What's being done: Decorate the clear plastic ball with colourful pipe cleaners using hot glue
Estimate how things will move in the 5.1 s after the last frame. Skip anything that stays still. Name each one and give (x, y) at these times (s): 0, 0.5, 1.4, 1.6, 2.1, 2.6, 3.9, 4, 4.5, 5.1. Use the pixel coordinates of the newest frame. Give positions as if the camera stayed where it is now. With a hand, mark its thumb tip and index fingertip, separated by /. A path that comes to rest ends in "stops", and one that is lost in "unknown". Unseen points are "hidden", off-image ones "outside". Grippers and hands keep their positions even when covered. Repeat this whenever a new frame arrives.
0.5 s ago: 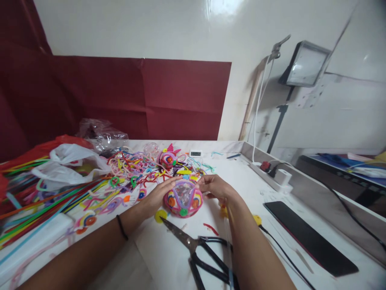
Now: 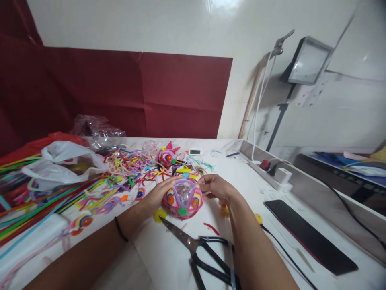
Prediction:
left hand: (179, 182)/(184, 178) (178, 181)/(183, 178) (177, 181)/(183, 179) (176, 182)/(183, 178) (176, 183)/(182, 180) (176, 183)/(183, 179) (172, 186)/(178, 182) stops

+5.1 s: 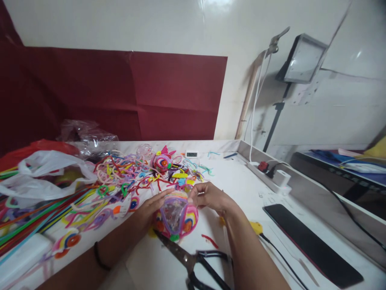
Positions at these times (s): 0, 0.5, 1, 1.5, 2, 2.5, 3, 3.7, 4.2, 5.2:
left hand: (166, 198)/(174, 190) (165, 201)/(172, 194) (165, 202)/(172, 195) (165, 202)/(172, 195) (166, 201)/(172, 195) (163, 203)/(171, 195) (163, 204)/(177, 197) (177, 231)/(177, 198) (178, 227)/(176, 194) (175, 224)/(180, 201)
right hand: (186, 205)/(192, 200) (185, 205)/(191, 201) (184, 208)/(191, 202) (184, 205)/(192, 202) (186, 204)/(191, 202) (185, 205)/(193, 202) (185, 204)/(193, 199) (186, 204)/(191, 196) (186, 204)/(191, 197) (231, 200)/(227, 203)

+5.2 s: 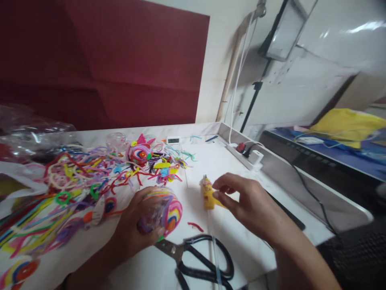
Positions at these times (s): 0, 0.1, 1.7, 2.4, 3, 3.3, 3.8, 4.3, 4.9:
yellow hot glue gun: (209, 195) (209, 195) (213, 212) (199, 204) (199, 203) (198, 202) (196, 195) (195, 194) (201, 193)
left hand: (159, 224)/(163, 201) (158, 223)/(162, 200) (158, 232)/(164, 205) stops
right hand: (216, 193)/(212, 196) (229, 216)/(219, 211) (207, 225)/(198, 211) (196, 216)/(189, 210) (199, 214)/(190, 206) (197, 213)/(188, 207) (197, 209)/(187, 203) (196, 206)/(189, 205) (202, 205)/(203, 210)

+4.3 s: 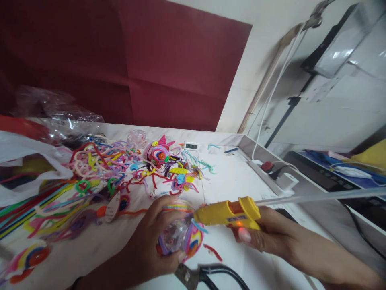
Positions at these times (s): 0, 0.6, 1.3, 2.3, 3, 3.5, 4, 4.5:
yellow hot glue gun: (231, 215) (235, 215) (245, 215) (239, 214) (238, 211) (237, 213) (244, 220) (232, 221)
right hand: (234, 233)/(216, 225) (238, 232)/(231, 234) (249, 228)/(248, 245) (245, 229)/(247, 244) (240, 224)/(245, 237) (241, 225)/(242, 242) (247, 238)/(232, 217) (230, 230)/(217, 216)

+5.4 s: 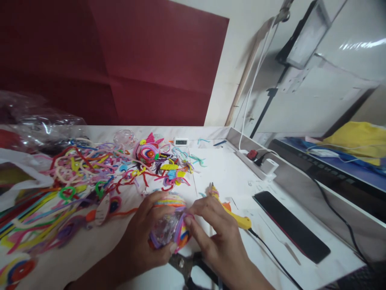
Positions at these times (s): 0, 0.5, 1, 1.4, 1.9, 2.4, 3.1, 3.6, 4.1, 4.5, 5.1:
left hand: (166, 236)/(176, 211) (167, 240)/(176, 213) (167, 236)/(176, 212) (167, 236)/(177, 209) (169, 237)/(176, 210) (171, 232)/(176, 205) (170, 232)/(175, 195) (172, 230)/(175, 194) (173, 225)/(174, 191) stops
right hand: (191, 216)/(186, 217) (186, 212)/(184, 220) (183, 210)/(183, 222) (184, 209)/(179, 213) (185, 209)/(181, 221) (185, 206)/(182, 215) (184, 203)/(185, 216) (184, 203)/(184, 215) (186, 200)/(182, 209) stops

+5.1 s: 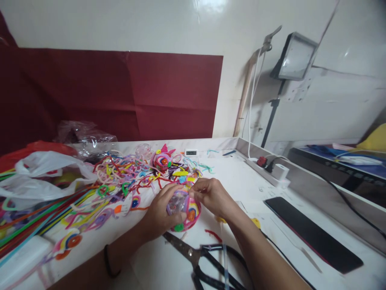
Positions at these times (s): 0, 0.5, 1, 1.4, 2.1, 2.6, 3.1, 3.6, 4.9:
left hand: (183, 213)/(183, 188) (183, 214)/(182, 188) (184, 215)/(183, 188) (184, 216)/(183, 190) (183, 218)/(180, 184) (186, 222)/(177, 182) (175, 215)/(177, 182) (174, 216)/(175, 182) (178, 206)/(183, 187)

